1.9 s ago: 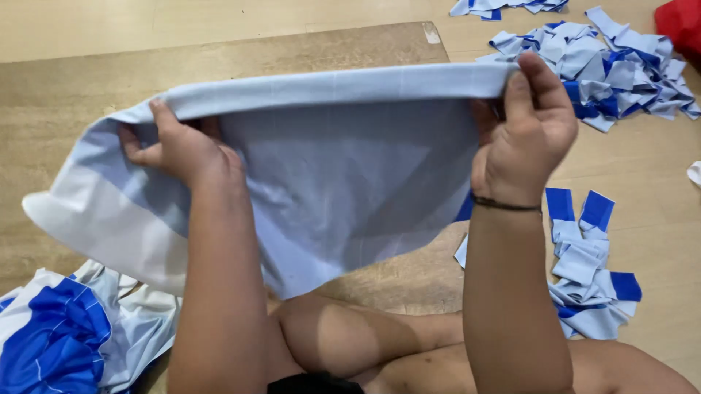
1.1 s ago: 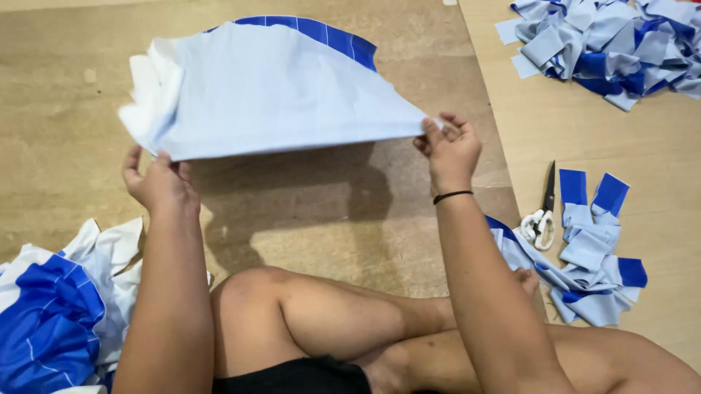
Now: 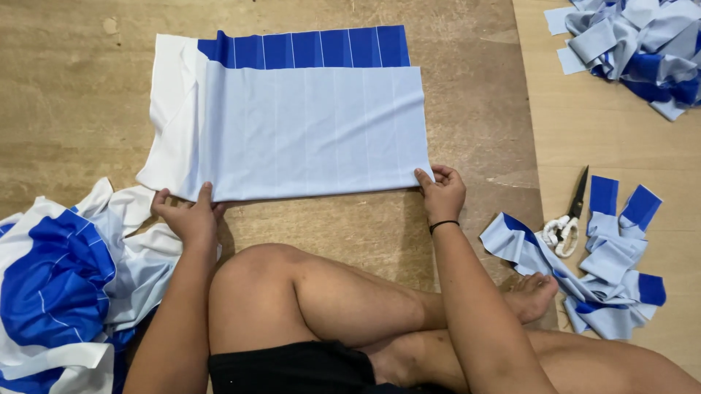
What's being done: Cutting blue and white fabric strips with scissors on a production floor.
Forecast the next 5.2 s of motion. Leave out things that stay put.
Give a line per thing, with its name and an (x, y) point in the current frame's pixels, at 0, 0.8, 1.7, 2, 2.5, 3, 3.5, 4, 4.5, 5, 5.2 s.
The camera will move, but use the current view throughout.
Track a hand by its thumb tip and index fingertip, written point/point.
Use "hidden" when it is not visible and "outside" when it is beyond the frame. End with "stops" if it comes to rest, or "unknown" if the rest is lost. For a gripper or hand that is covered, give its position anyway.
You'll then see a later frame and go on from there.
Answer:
blue and white fabric panel: (287, 118) (290, 121) (297, 124) (297, 121) (297, 117) (302, 108) (299, 115) (297, 117) stops
left hand: (208, 186)/(168, 186) (203, 200)/(164, 202) (360, 187)/(354, 147) (359, 194)/(353, 147) (359, 193)/(353, 142) (316, 91)/(310, 76) (269, 69)/(270, 67) unknown
right hand: (418, 170)/(431, 167) (417, 176)/(430, 166) (429, 182)/(444, 177) (407, 193)/(417, 187) (404, 193)/(414, 190) (433, 86)/(439, 85) (418, 63)/(418, 61) unknown

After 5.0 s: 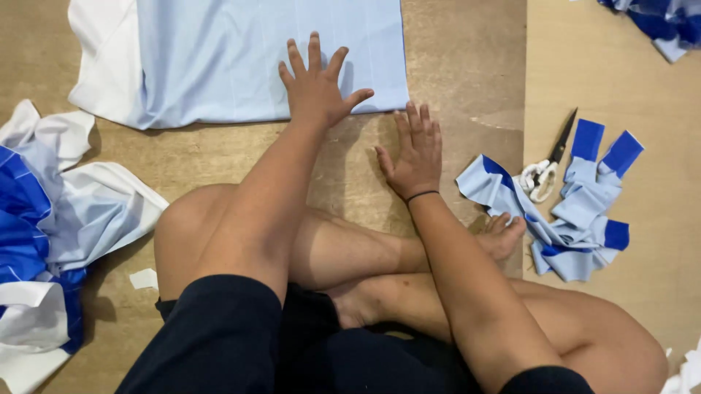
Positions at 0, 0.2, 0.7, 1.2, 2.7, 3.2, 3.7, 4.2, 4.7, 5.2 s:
scissors with white-wrapped handles: (551, 162) (551, 162) (551, 162) (551, 162) (565, 148) (401, 176) (383, 168) (377, 166) (378, 156) (378, 135)
left hand: (370, 99)/(343, 49) (363, 112)/(342, 59) (360, 116)/(341, 67) (351, 108)/(328, 64) (366, 124)/(337, 77) (362, 121)/(336, 74) stops
right hand: (383, 145)/(403, 114) (376, 149)/(396, 109) (378, 145)/(394, 117) (375, 139)/(389, 109) (549, 163)/(545, 163) (392, 199)/(406, 210) (368, 176)/(382, 198) (357, 181)/(374, 199) (357, 172)/(374, 191) (360, 147)/(378, 171)

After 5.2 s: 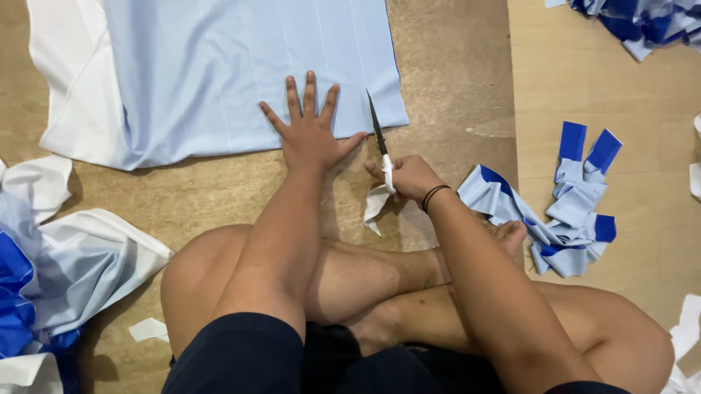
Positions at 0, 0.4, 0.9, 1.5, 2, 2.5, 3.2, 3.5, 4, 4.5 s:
scissors with white-wrapped handles: (383, 151) (378, 131) (373, 105) (363, 74) (357, 49) (348, 21) outside outside outside (441, 30)
light blue fabric strip with dark blue end: hidden hidden hidden hidden hidden hidden hidden hidden outside (459, 19)
right hand: (364, 164)/(382, 185) (359, 145)/(380, 170) (353, 120)/(374, 142) (346, 97)/(370, 114) (342, 63)/(362, 88) (332, 42)/(355, 64) (324, 9)/(351, 41) (324, 1)/(350, 31) outside/(350, 10) (414, 45)/(428, 63)

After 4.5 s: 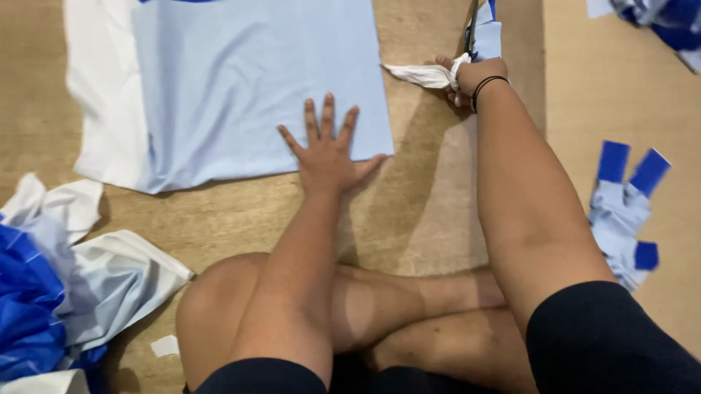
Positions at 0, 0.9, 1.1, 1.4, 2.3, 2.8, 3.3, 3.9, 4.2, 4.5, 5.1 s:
scissors with white-wrapped handles: (468, 50) (561, 149) (460, 177) (384, 242) (372, 222) (362, 197) (364, 179) (358, 155) (352, 142) (352, 136) (347, 112)
light blue fabric strip with dark blue end: (487, 35) (584, 208) stops
left hand: (386, 159)/(355, 108) (338, 161)/(325, 143) (330, 165)/(325, 150) (327, 164)/(329, 146) (345, 171)/(327, 136) (347, 171)/(327, 137) (347, 171)/(327, 136) (344, 174)/(325, 138) (347, 177)/(326, 137) (346, 175)/(326, 139) (347, 168)/(322, 133)
right hand: (438, 61)/(453, 78) (526, 147)/(530, 171) (442, 196)/(449, 216) (372, 260)/(393, 278) (353, 240)/(371, 256) (343, 211)/(365, 231) (341, 198)/(363, 211) (338, 172)/(359, 189) (332, 158)/(352, 178) (331, 146)/(356, 165) (323, 125)/(352, 142)

